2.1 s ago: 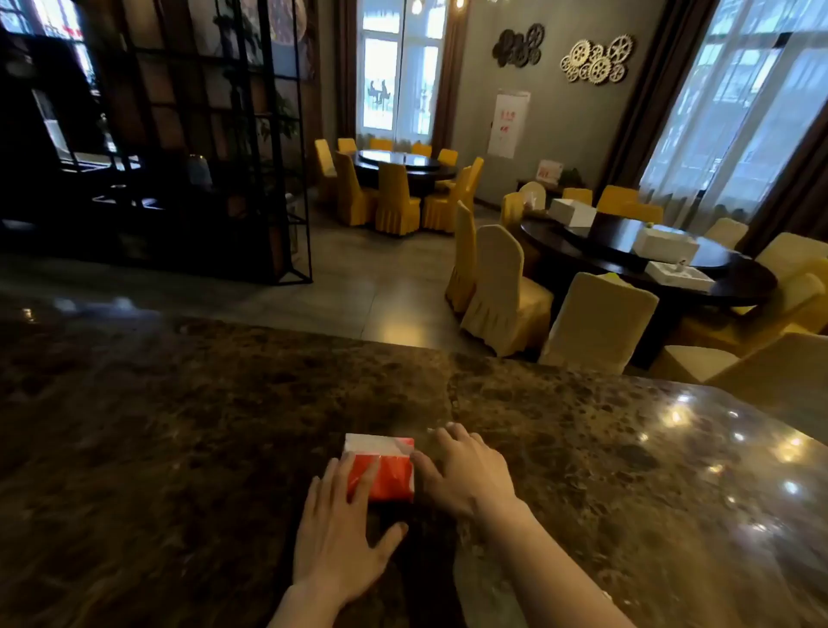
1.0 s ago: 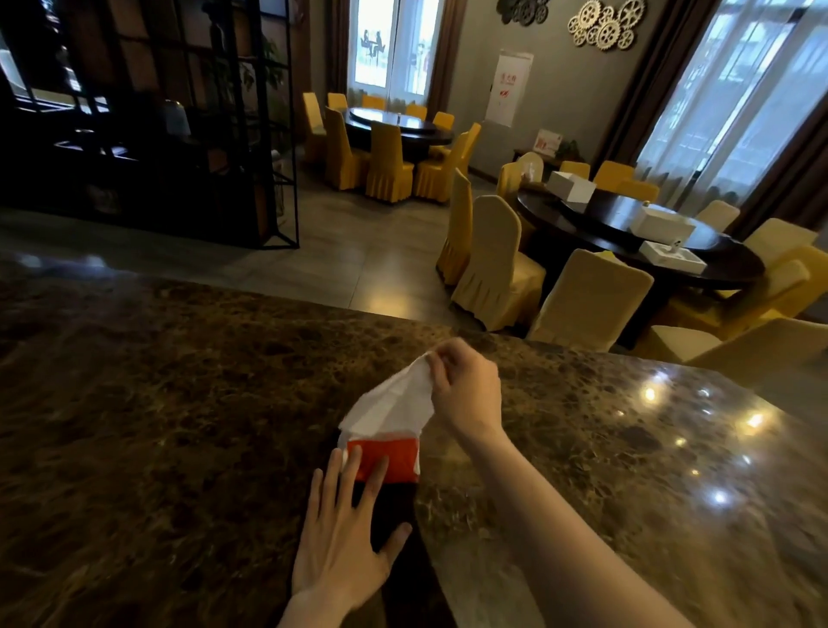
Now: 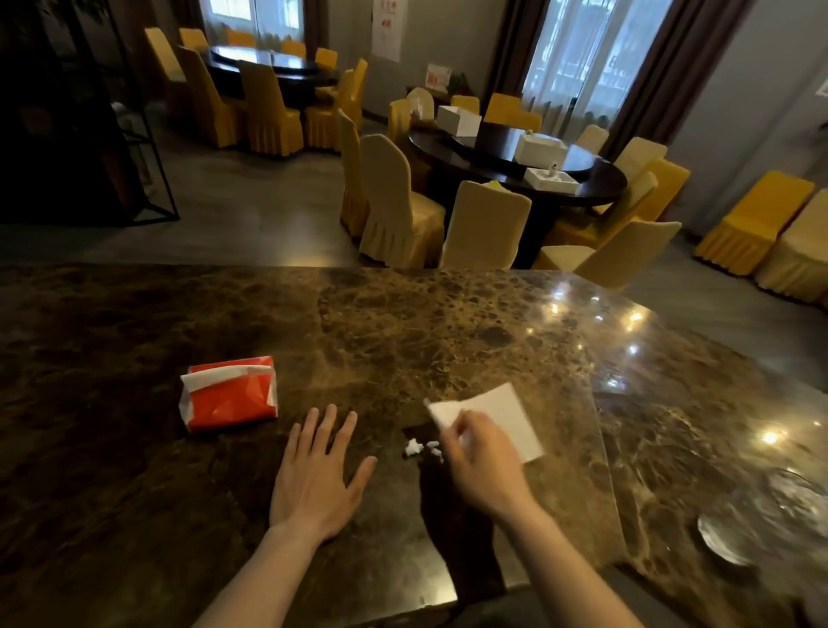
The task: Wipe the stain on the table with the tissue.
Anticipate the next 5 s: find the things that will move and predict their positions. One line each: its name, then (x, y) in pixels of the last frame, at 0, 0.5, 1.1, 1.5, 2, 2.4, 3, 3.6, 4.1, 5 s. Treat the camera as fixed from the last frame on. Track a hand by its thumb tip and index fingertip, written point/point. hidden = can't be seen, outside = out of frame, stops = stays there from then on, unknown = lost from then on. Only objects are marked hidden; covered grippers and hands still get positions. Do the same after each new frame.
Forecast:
white paper tissue: (492, 421) (425, 451) (424, 443) (467, 424) (406, 451) (422, 449) (459, 433) (466, 431) (424, 437) (345, 457)
left hand: (372, 455)/(350, 408) (378, 459)/(357, 415) (376, 460)/(354, 413) (376, 456)/(355, 409) (353, 457)/(338, 409) (347, 461)/(329, 417) (343, 460)/(325, 416) (341, 465)/(322, 418) (350, 458)/(332, 413) (338, 467)/(322, 416)
right hand: (442, 429)/(449, 439) (401, 464)/(405, 428) (413, 459)/(409, 424) (488, 404)/(482, 401) (406, 478)/(411, 442) (430, 477)/(426, 451) (464, 454)/(458, 458) (463, 448)/(459, 453) (438, 449)/(426, 450) (346, 473)/(336, 453)

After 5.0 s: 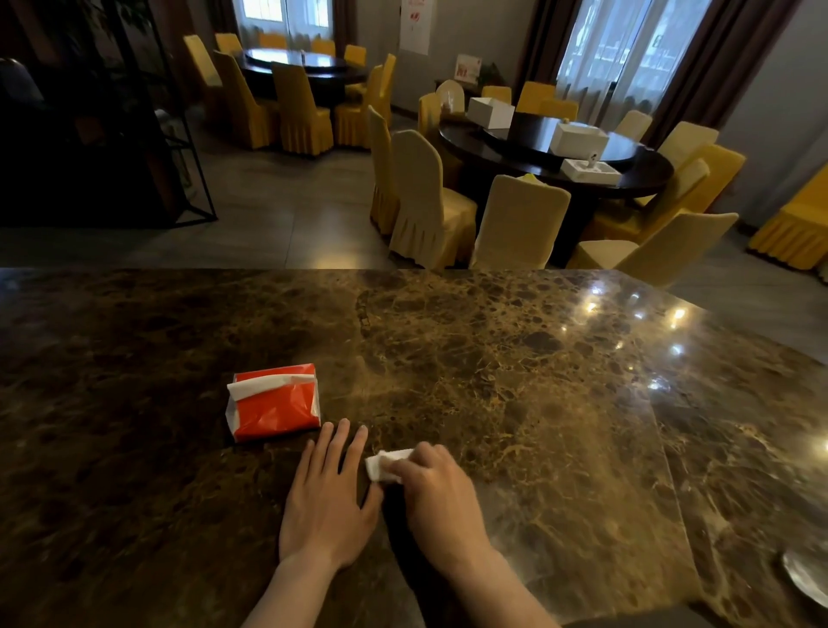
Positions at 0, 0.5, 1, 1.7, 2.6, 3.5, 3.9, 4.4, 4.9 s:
white paper tissue: (387, 465) (448, 456) (465, 446) (439, 447) (485, 435) (420, 469) (455, 446) (487, 442) (507, 446)
left hand: (379, 474)/(362, 420) (384, 470)/(364, 421) (385, 465)/(366, 417) (360, 469)/(345, 422) (367, 471)/(346, 422) stops
right hand: (389, 483)/(378, 461) (450, 469)/(441, 460) (474, 467)/(459, 445) (447, 467)/(436, 459) (494, 464)/(485, 456) (427, 501)/(417, 483) (458, 469)/(449, 460) (491, 465)/(485, 454) (519, 467)/(507, 463)

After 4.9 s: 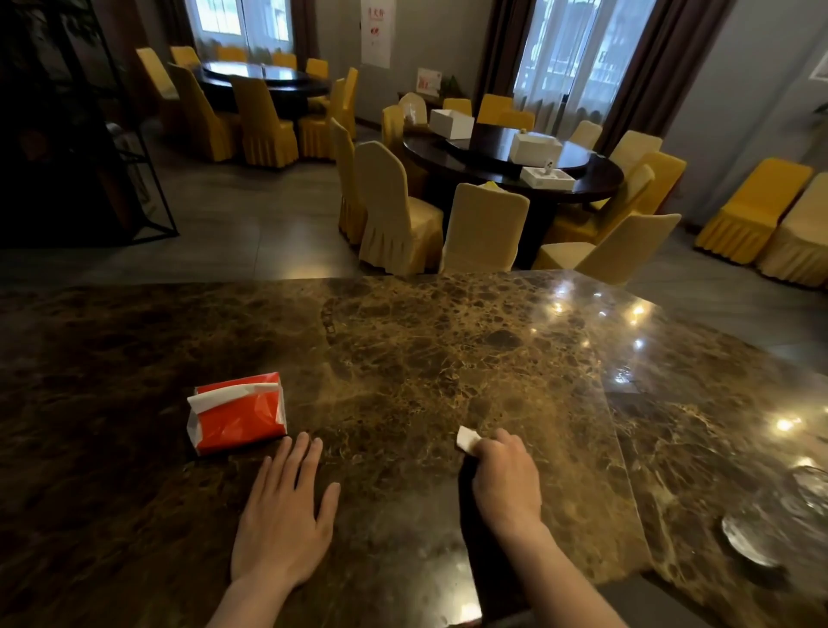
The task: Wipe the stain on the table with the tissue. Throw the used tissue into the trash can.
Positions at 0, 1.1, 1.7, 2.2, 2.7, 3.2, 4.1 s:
white paper tissue: (467, 440) (356, 467) (369, 472) (387, 469) (468, 440) (446, 447) hidden
left hand: (334, 477)/(314, 431) (332, 478)/(313, 432) (331, 478)/(311, 432) (330, 476)/(309, 432) (335, 474)/(315, 429) (334, 471)/(313, 428) (289, 522)/(272, 468)
right hand: (479, 459)/(468, 457) (367, 484)/(361, 474) (374, 491)/(371, 487) (385, 514)/(382, 505) (487, 460)/(472, 449) (453, 444)/(440, 422) outside

